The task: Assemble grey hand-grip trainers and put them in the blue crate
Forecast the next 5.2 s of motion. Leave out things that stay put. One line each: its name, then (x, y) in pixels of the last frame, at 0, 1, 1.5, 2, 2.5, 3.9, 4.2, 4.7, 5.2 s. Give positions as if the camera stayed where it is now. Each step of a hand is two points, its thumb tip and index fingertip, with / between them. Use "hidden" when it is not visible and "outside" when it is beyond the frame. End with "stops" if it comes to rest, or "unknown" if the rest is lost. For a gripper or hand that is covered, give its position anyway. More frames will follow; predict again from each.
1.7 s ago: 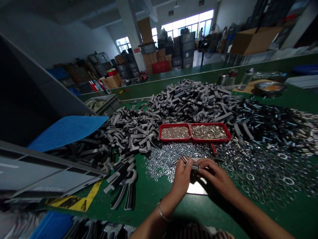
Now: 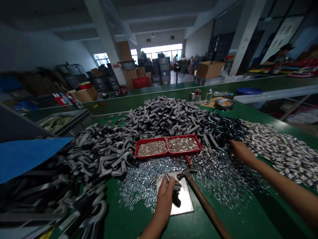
grey T-shaped grip handle with spring: (176, 191) (165, 193) (167, 197) (165, 203) (167, 201) (169, 206) (172, 206) (172, 202) (173, 205)
black adjusting screw: hidden (176, 185) (172, 196) (174, 200) (174, 201) (174, 202) (176, 201) (178, 202) (177, 206)
left hand: (174, 177)/(177, 183) (168, 182)/(170, 185) (168, 188)/(170, 191) (166, 192)/(169, 195) (167, 188)/(169, 191) (171, 193)/(172, 196) (171, 192)/(173, 191) (171, 191)/(173, 193) (171, 193)/(173, 195)
right hand: (232, 148)/(232, 147) (179, 193)/(179, 198) (173, 198)/(174, 206) (170, 205)/(172, 221) (171, 209)/(176, 207) (174, 198)/(176, 218) (176, 194)/(178, 212) (176, 209)/(181, 212) (178, 206)/(181, 217)

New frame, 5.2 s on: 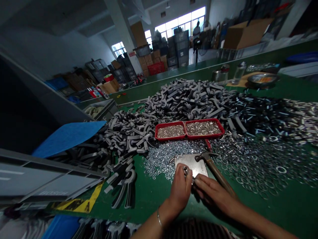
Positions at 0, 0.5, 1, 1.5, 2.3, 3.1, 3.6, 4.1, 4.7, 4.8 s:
grey T-shaped grip handle with spring: (190, 179) (194, 163) (189, 167) (189, 167) (191, 168) (188, 168) (191, 167) (195, 166) (207, 193) (200, 195)
grey hooked grip handle: hidden hidden hidden hidden hidden hidden hidden hidden (183, 190) (184, 183)
wooden-handled claw hammer: (221, 178) (217, 173) (229, 169) (225, 173) (224, 171) (215, 159) (228, 170) stops
left hand: (189, 170)/(191, 172) (197, 169)/(196, 166) (192, 129)/(194, 130) (193, 133)/(192, 132) (197, 171)/(190, 157) (161, 133)/(160, 126) (175, 114)/(173, 114) (151, 104)/(154, 100) (182, 187)/(186, 192) (182, 174)/(185, 179)
right hand: (195, 181)/(198, 190) (219, 182)/(217, 175) (231, 179)/(228, 171) (224, 177)/(223, 173) (229, 178)/(220, 169) (209, 168)/(203, 159) unknown

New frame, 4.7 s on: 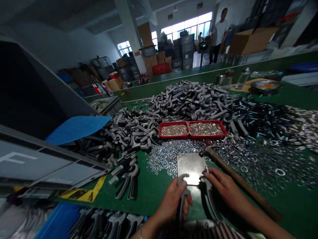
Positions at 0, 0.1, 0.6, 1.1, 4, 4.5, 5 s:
grey T-shaped grip handle with spring: (208, 189) (201, 191) (202, 190) (200, 193) (192, 175) stops
grey hooked grip handle: (183, 188) (184, 181) (190, 177) (192, 178) (186, 167) stops
left hand: (186, 181)/(189, 187) (186, 169)/(188, 175) (193, 168)/(194, 174) (203, 185)/(195, 174) unknown
right hand: (205, 174)/(208, 181) (201, 176)/(201, 179) (200, 174)/(202, 179) (201, 177)/(198, 181) unknown

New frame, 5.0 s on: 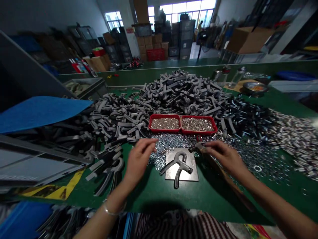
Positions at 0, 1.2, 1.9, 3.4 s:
grey hooked grip handle: (174, 161) (182, 157) (179, 159) (183, 167)
wooden-handled claw hammer: (220, 169) (216, 164) (208, 164) hidden
right hand: (208, 148)/(207, 146) (204, 157)/(207, 154) (205, 170)/(202, 170) unknown

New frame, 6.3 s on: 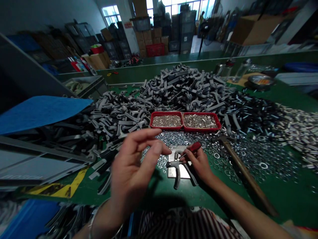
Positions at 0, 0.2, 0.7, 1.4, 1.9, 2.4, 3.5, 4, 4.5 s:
red-handled screwdriver: (194, 148) (192, 148) (190, 148) (193, 139) (185, 151) (194, 151) (203, 150) stops
left hand: (164, 151)/(163, 142) (178, 168)/(172, 157) (180, 170)/(175, 163) (180, 170)/(175, 164) (178, 169)/(175, 163) (179, 169)/(175, 161) (190, 118)/(190, 118) (158, 121)/(159, 121) (160, 121)/(160, 121)
right hand: (186, 150)/(188, 149) (186, 151)/(188, 150) (184, 151)/(186, 151) (188, 141)/(188, 146) (180, 155)/(182, 155) (190, 154)/(189, 153) (199, 120)/(199, 121) (172, 123)/(174, 123) (172, 124)/(174, 121)

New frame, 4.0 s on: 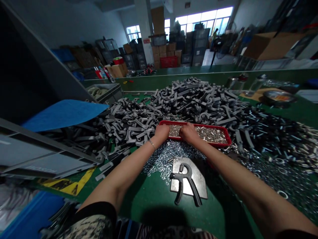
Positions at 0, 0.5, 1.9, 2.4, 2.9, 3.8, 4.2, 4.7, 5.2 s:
grey hooked grip handle: (190, 180) (190, 180) (193, 188) (190, 184) (190, 181) stops
wooden-handled claw hammer: (243, 187) (243, 187) (243, 187) (243, 187) (241, 178) (197, 186) (209, 181) (215, 180) (215, 175)
left hand: (166, 130)/(166, 130) (168, 130)/(167, 130) (180, 184)/(184, 176) (172, 155)/(175, 153) (165, 130)/(167, 130) (176, 155)/(177, 158) (180, 162)/(181, 165) (181, 163)/(180, 166) (182, 161)/(181, 162)
right hand: (179, 134)/(181, 133) (179, 134)/(181, 131) (185, 177)/(184, 177) (185, 177)/(185, 178) (229, 179)/(230, 175) (206, 194)/(206, 200) (211, 184)/(211, 196) (212, 185)/(210, 193) (215, 178)/(212, 181)

